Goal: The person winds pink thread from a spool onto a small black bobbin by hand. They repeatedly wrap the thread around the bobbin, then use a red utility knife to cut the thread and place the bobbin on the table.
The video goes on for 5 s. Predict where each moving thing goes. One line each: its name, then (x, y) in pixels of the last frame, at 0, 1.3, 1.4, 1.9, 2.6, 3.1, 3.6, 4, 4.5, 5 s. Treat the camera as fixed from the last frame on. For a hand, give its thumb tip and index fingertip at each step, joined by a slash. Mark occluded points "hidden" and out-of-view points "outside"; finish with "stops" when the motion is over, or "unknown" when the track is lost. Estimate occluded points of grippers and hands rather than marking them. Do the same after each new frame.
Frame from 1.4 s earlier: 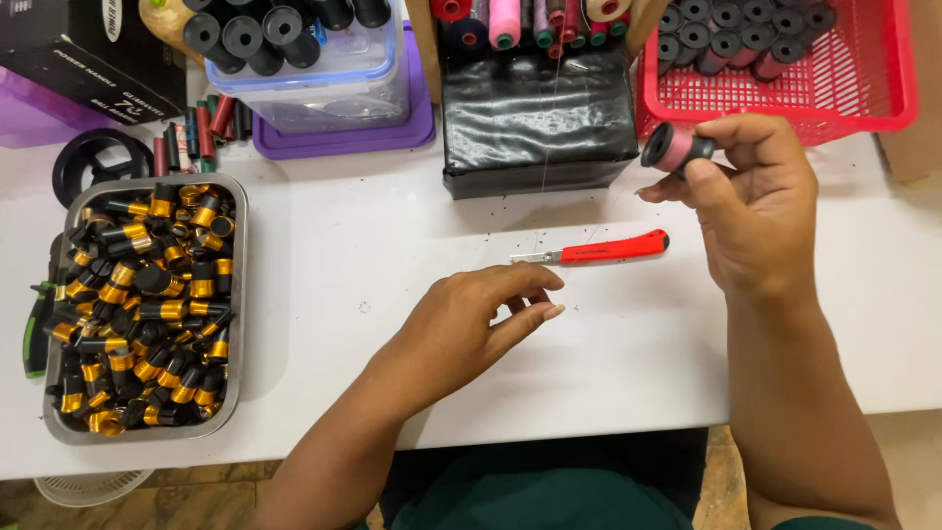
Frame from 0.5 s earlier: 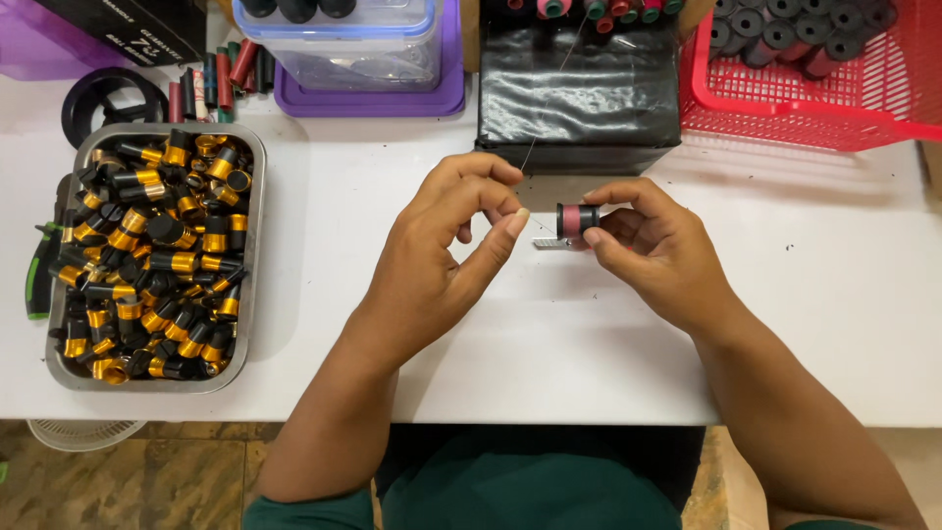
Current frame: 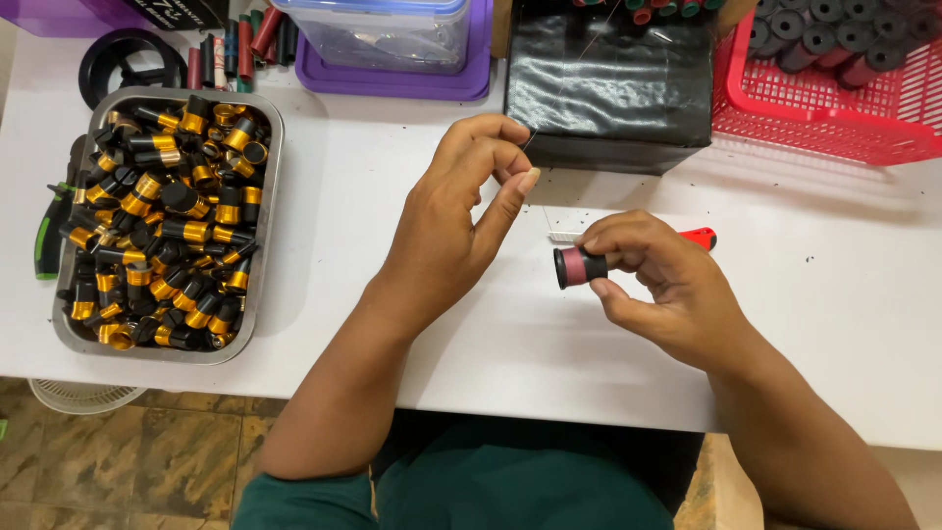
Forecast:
small black bobbin with pink thread: (578, 266) (781, 161) (778, 152) (694, 159) (575, 253) (579, 278) (597, 289) (651, 286) (739, 218) (719, 173)
left hand: (526, 179)/(524, 185) (619, 296)/(569, 275) (616, 291)/(587, 265) (608, 260)/(607, 253) (523, 171)/(532, 170) (520, 157)/(524, 158) (523, 159)/(527, 162) (547, 180)/(545, 184) (592, 243)/(596, 201) (602, 275)/(605, 260)
right hand: (597, 287)/(588, 252) (806, 180)/(830, 145) (802, 166)/(821, 139) (707, 171)/(722, 147) (589, 270)/(583, 239) (599, 295)/(592, 267) (614, 311)/(617, 279) (676, 309)/(679, 275) (774, 243)/(789, 203) (756, 182)/(750, 155)

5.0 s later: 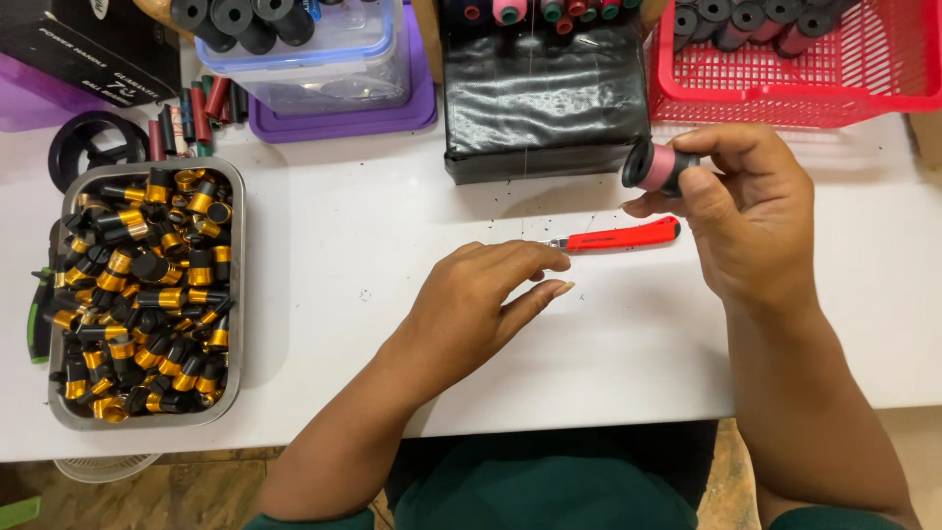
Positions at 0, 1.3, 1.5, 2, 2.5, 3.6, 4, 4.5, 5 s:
small black bobbin with pink thread: (658, 168) (552, 243) (551, 248) (556, 250) (550, 260) (559, 289) (560, 289) (578, 275) (613, 209)
left hand: (560, 285)/(562, 268) (497, 231)/(492, 239) (495, 228)/(491, 233) (496, 225)/(492, 229) (492, 221)/(488, 226) (494, 210)/(495, 212) (502, 212)/(502, 217) (513, 218)/(509, 224) (539, 257)/(540, 251)
right hand: (692, 173)/(685, 146) (570, 248)/(554, 229) (564, 256)/(549, 235) (559, 266)/(556, 239) (551, 274)/(549, 248) (569, 305)/(561, 272) (572, 314)/(569, 276) (594, 302)/(596, 259) (621, 225)/(623, 178)

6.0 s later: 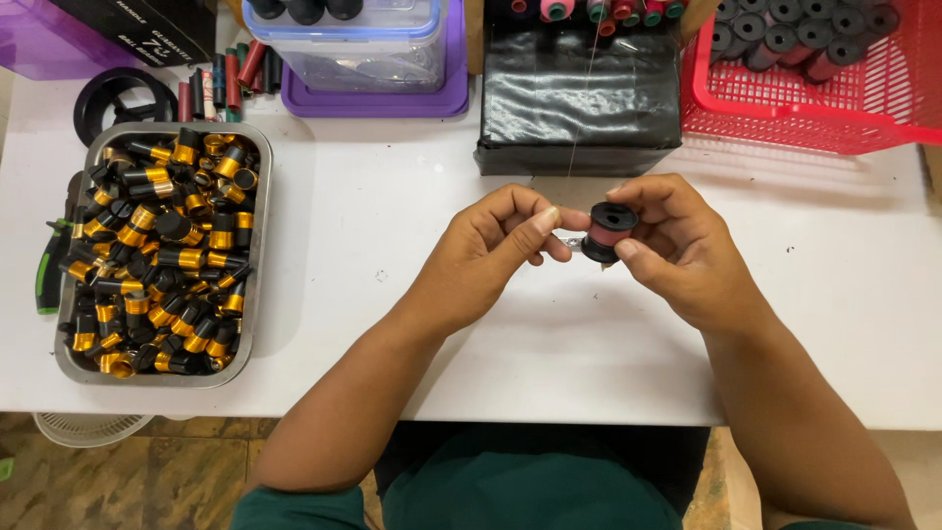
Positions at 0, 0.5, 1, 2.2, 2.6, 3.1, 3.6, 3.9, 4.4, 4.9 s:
small black bobbin with pink thread: (608, 233) (605, 236) (604, 243) (610, 248) (610, 236) (592, 253) (586, 267) (585, 271) (582, 276) (587, 269)
left hand: (550, 216)/(552, 230) (546, 214)/(554, 231) (536, 202)/(538, 218) (534, 200)/(536, 209) (528, 195)/(528, 203) (533, 195)/(530, 203) (538, 198)/(538, 204) stops
right hand: (623, 244)/(616, 201) (619, 249)/(595, 196) (619, 255)/(597, 195) (615, 266)/(601, 221) (609, 258)/(626, 184) (588, 273)/(613, 213) (578, 280)/(587, 244) (579, 282)/(582, 251) (576, 288)/(579, 251) (584, 284)/(590, 242)

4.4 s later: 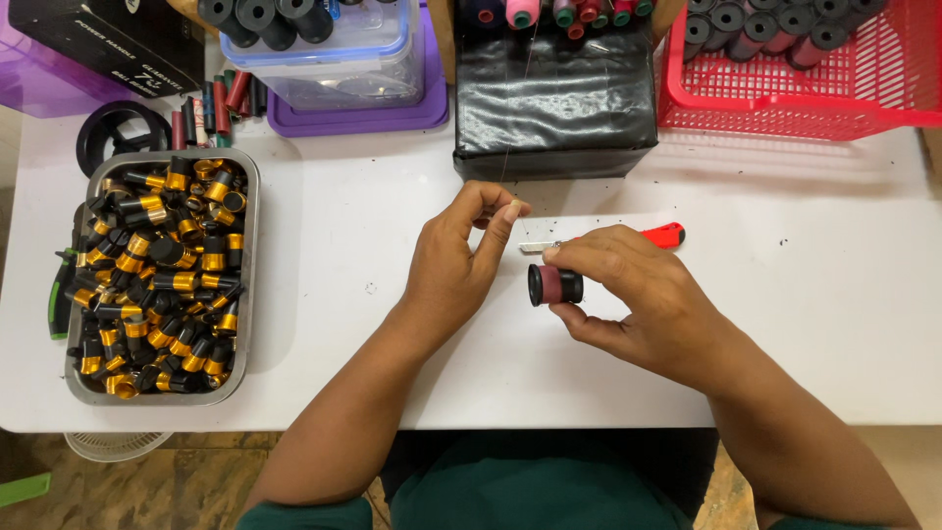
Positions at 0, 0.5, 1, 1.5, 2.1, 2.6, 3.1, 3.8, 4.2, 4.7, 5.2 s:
small black bobbin with pink thread: (555, 284) (561, 276) (609, 217) (597, 207) (587, 196) (585, 200) (600, 198) (635, 172) (629, 171) (633, 183) (651, 157)
left hand: (512, 208)/(515, 214) (512, 209)/(513, 213) (525, 224)/(527, 230) (545, 263)/(549, 242) (556, 269)/(560, 234) (561, 276)/(578, 236) (525, 244)/(517, 208) (564, 290)/(569, 251) (571, 297)/(577, 261) (574, 301)/(576, 265) (568, 292)/(568, 255)
right hand: (552, 296)/(548, 260) (561, 291)/(560, 250) (605, 240)/(618, 189) (597, 232)/(601, 185) (583, 226)/(602, 182) (584, 229)/(601, 184) (587, 229)/(619, 186) (644, 192)/(652, 170) (638, 189)/(645, 136) (640, 193)/(639, 163) (664, 173)/(658, 133)

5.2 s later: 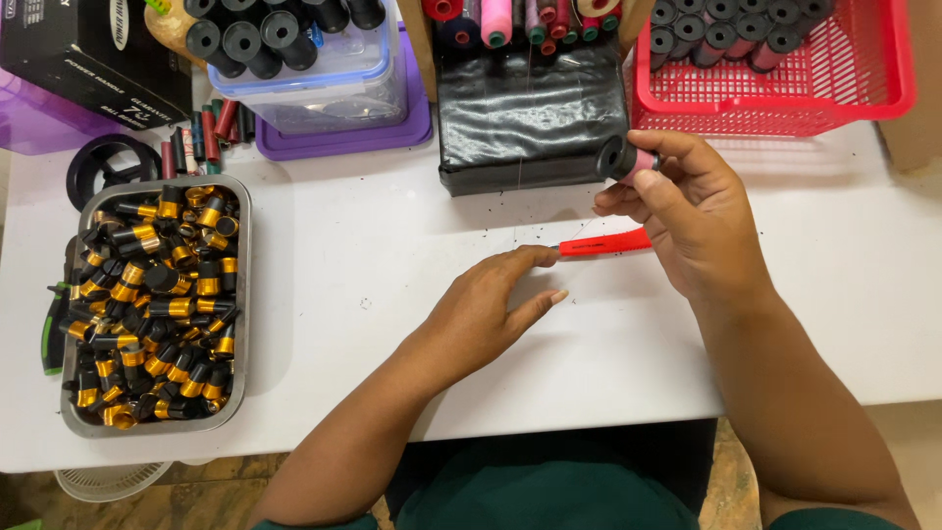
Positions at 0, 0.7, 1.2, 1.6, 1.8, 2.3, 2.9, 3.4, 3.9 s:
small black bobbin with pink thread: (627, 162) (646, 128) outside outside outside outside (656, 91) (629, 61) (662, 27)
left hand: (558, 295)/(556, 260) (482, 196)/(487, 191) (662, 61)/(649, 9) (627, 32)/(604, 82) (640, 45)/(614, 83) (612, 69)/(600, 87) (559, 26)/(553, 54) (560, 68)/(556, 82) (577, 111)/(569, 119)
right hand: (640, 176)/(632, 140) (658, 155)/(652, 95) outside outside outside outside (695, 104)/(673, 51) (645, 112)/(650, 47) (660, 76)/(694, 8)

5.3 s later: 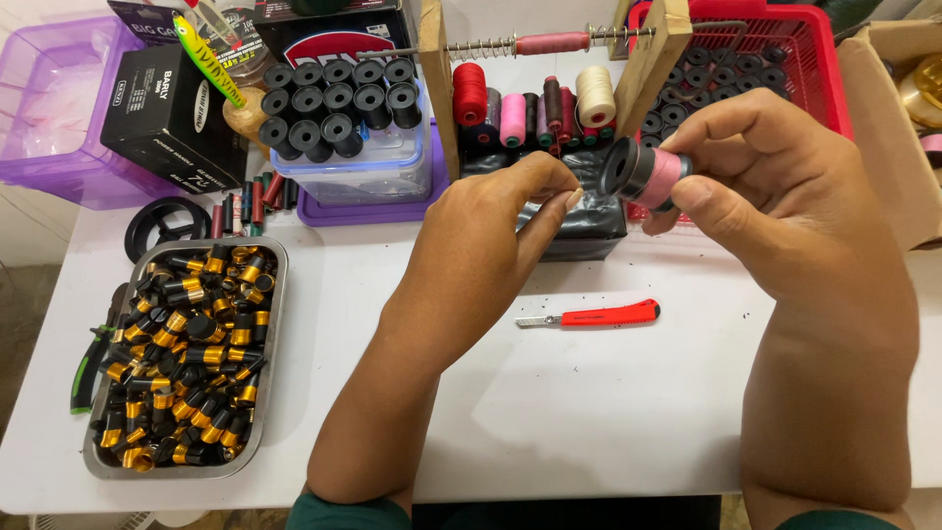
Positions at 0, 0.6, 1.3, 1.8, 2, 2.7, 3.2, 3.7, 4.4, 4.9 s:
small black bobbin with pink thread: (645, 175) (612, 245) (616, 183) (634, 162) (644, 148) (671, 124) (662, 135) (657, 143) (645, 180) (633, 238)
left hand: (570, 200)/(573, 199) (553, 184)/(552, 190) (548, 210)/(546, 220) (561, 220)/(556, 225) (571, 219)/(563, 220) (583, 223)/(574, 225) (573, 216)/(575, 220) (578, 220)/(579, 219) (585, 210)/(583, 213) (565, 190)/(564, 194)
right hand: (676, 185)/(675, 153) (641, 266)/(626, 221) (633, 217)/(633, 181) (640, 200)/(654, 159) (649, 185)/(679, 136) (671, 171)/(711, 106) (654, 181)/(701, 116) (672, 172)/(695, 119) (675, 197)/(667, 157) (670, 261)/(647, 197)

